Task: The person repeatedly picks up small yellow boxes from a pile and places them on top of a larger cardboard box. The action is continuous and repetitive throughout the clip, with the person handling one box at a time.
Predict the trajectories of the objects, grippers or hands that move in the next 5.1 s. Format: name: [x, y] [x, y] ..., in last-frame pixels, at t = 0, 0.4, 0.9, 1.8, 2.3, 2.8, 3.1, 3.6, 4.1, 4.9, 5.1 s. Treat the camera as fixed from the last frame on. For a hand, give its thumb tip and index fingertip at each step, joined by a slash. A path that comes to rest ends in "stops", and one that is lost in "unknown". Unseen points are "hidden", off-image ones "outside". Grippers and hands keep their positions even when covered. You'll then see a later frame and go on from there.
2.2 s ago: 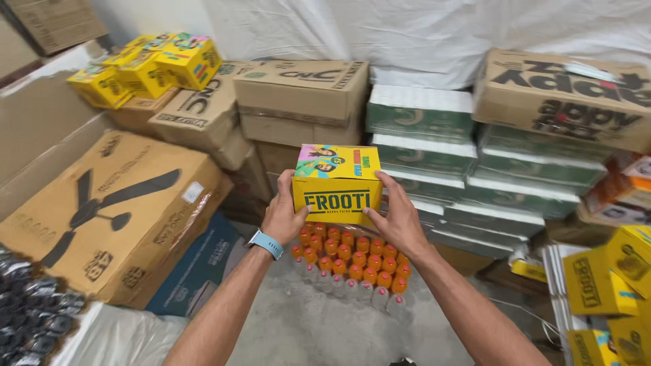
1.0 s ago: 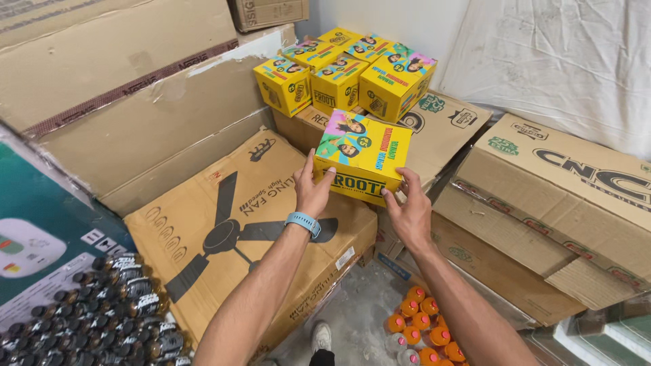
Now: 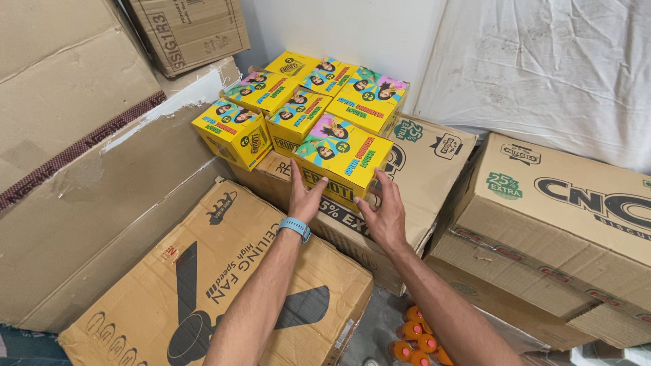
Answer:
left hand: [325, 179]/[291, 161] [333, 200]/[312, 163] [368, 338]/[377, 269] outside unknown
right hand: [356, 199]/[375, 168] [390, 207]/[418, 169] [439, 320]/[448, 268] unknown

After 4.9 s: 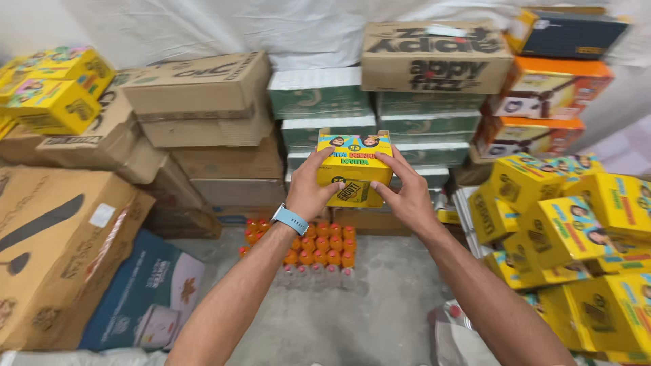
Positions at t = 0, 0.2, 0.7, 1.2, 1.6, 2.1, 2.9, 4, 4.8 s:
small yellow Frooti box: [354, 167] [252, 179] [81, 200] [47, 152] [75, 102] [100, 70] [112, 66] [118, 67] [118, 67]
left hand: [341, 185]/[334, 146] [238, 196]/[220, 161] [71, 219]/[34, 192] [33, 167]/[3, 143] [58, 115]/[38, 87] [91, 90]/[78, 65] [105, 87]/[96, 62] [78, 151]/[94, 126] [335, 279]/[373, 247]
right hand: [375, 187]/[376, 153] [268, 192]/[261, 161] [91, 201]/[69, 175] [55, 153]/[41, 131] [75, 107]/[65, 84] [92, 78]/[81, 57] [112, 77]/[107, 51] [124, 153]/[136, 126] [404, 346]/[449, 319]

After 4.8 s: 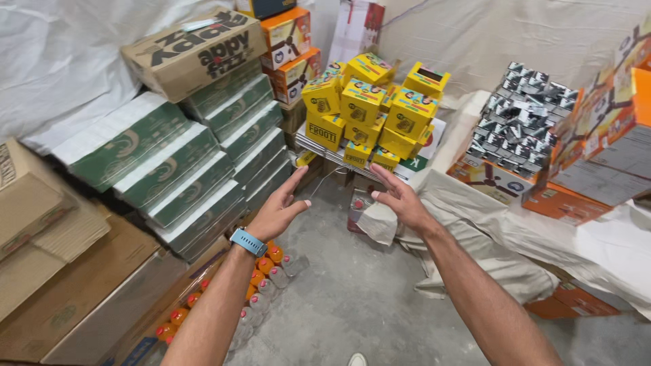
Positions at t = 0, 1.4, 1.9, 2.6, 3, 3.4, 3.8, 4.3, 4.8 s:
small yellow Frooti box: [362, 103] [366, 86] [354, 76] [160, 209] outside outside outside outside outside
left hand: [309, 204]/[307, 168] [356, 113]/[356, 91] [343, 106]/[342, 84] [172, 242]/[146, 221] outside outside outside outside outside
right hand: [371, 196]/[372, 161] [367, 109]/[377, 90] [365, 99]/[362, 77] [196, 214]/[169, 194] outside outside outside outside outside

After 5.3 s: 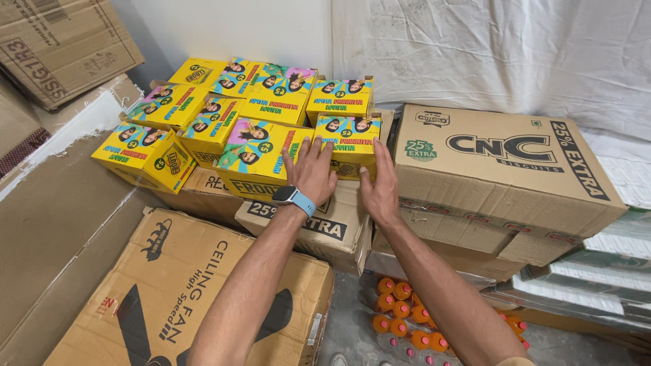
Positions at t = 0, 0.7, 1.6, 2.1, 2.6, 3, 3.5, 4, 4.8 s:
left hand: [331, 173]/[332, 144] [430, 241]/[458, 194] outside outside outside outside outside outside outside
right hand: [364, 169]/[374, 137] [496, 242]/[517, 203] outside outside outside outside outside outside outside

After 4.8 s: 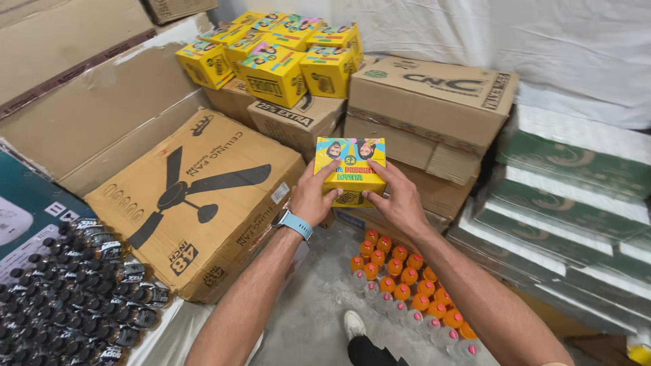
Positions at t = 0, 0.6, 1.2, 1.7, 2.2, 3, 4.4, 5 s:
small yellow Frooti box: [350, 171] [313, 94] [318, 88] stops
left hand: [340, 191]/[340, 159] [303, 112]/[296, 84] [305, 98]/[301, 81] [304, 100]/[302, 79] [337, 97]/[345, 63] outside outside unknown
right hand: [364, 196]/[367, 160] [321, 113]/[323, 85] [319, 98]/[327, 77] [317, 96]/[331, 70] [364, 117]/[385, 95] outside outside unknown

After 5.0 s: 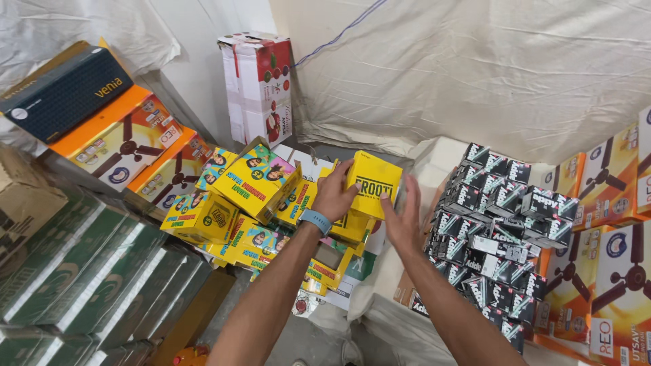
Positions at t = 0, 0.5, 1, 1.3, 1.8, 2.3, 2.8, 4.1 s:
small yellow Frooti box: [372, 185] [324, 200] [206, 288] outside outside hidden hidden hidden
left hand: [358, 187]/[353, 163] [286, 192]/[282, 169] [220, 275]/[167, 226] outside/[67, 354] outside unknown
right hand: [381, 195]/[403, 172] [355, 197]/[365, 164] [249, 265]/[256, 206] [151, 363]/[124, 322] outside outside unknown

